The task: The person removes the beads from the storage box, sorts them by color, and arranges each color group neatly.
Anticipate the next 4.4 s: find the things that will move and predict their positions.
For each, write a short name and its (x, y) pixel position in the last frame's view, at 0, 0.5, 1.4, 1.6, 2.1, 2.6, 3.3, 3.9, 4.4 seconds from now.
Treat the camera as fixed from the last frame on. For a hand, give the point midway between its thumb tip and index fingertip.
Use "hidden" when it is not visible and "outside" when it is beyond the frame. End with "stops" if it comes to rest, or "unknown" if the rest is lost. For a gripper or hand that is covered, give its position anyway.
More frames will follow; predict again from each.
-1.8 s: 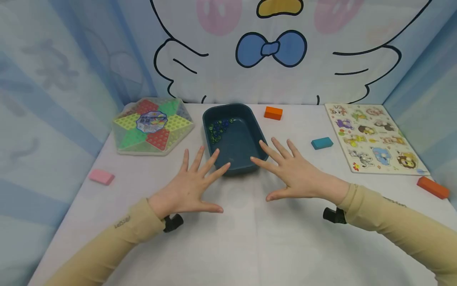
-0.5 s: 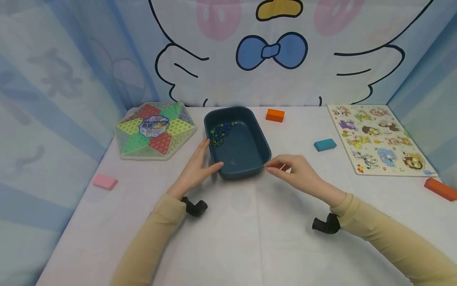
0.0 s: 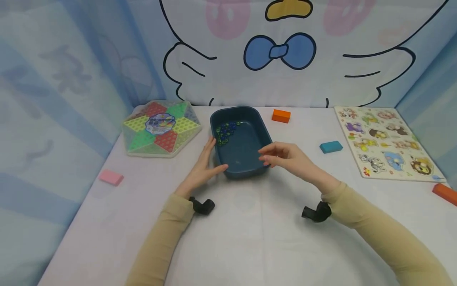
green glass bead: hidden hidden hidden hidden hidden hidden (236, 123) (249, 172) (246, 198)
right hand: (263, 155) (239, 134) (227, 136) (228, 139) (230, 141) (231, 141) (238, 125) (252, 173) (247, 200)

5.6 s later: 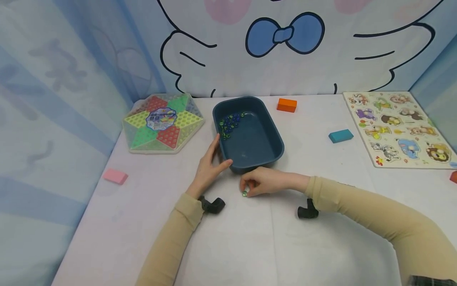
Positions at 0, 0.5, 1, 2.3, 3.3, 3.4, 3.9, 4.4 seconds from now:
green glass bead: hidden hidden hidden hidden (230, 132) (232, 134) (247, 170) (252, 190)
right hand: (246, 194) (243, 194) (231, 159) (226, 138) (231, 132) (234, 135) (248, 171) (253, 190)

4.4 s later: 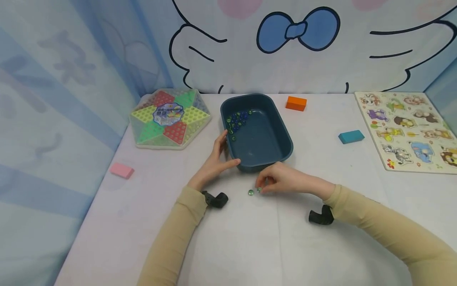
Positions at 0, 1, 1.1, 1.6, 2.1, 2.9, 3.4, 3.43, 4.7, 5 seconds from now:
green glass bead: hidden hidden hidden hidden hidden hidden hidden hidden (244, 128) (255, 150)
right hand: (260, 190) (256, 193) (257, 193) (257, 192) (259, 182) (237, 123) (236, 132) (236, 133) (246, 129) (257, 151)

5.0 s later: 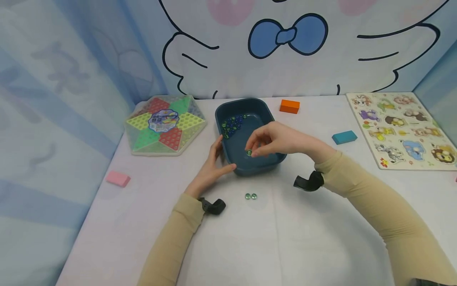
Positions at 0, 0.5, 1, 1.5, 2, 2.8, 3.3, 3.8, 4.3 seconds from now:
green glass bead: (249, 153) (261, 185) (262, 196) stops
right hand: (251, 153) (261, 186) (262, 197) (262, 197) (261, 197) (259, 183) (236, 128) (228, 128) (229, 137)

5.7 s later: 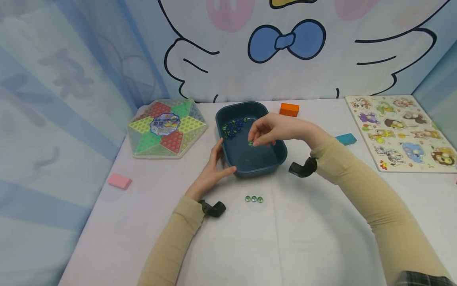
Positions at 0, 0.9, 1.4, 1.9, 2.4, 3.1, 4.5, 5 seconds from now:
green glass bead: (251, 143) (273, 194) (270, 199) (266, 198) stops
right hand: (253, 144) (275, 194) (270, 198) (267, 198) (266, 197) (253, 166) (235, 132) (234, 134)

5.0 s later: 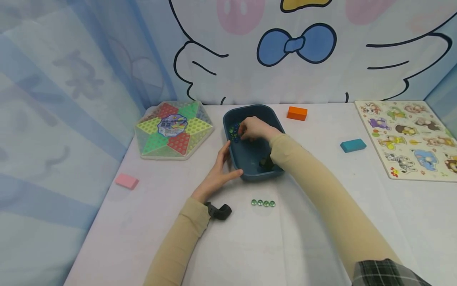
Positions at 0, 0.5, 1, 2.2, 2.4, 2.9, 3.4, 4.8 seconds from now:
blue glass bead: hidden hidden (243, 120) (278, 196) (271, 206) (255, 218) stops
right hand: (241, 137) (241, 136) (245, 120) (280, 196) (273, 205) (256, 218) (256, 219) (235, 132)

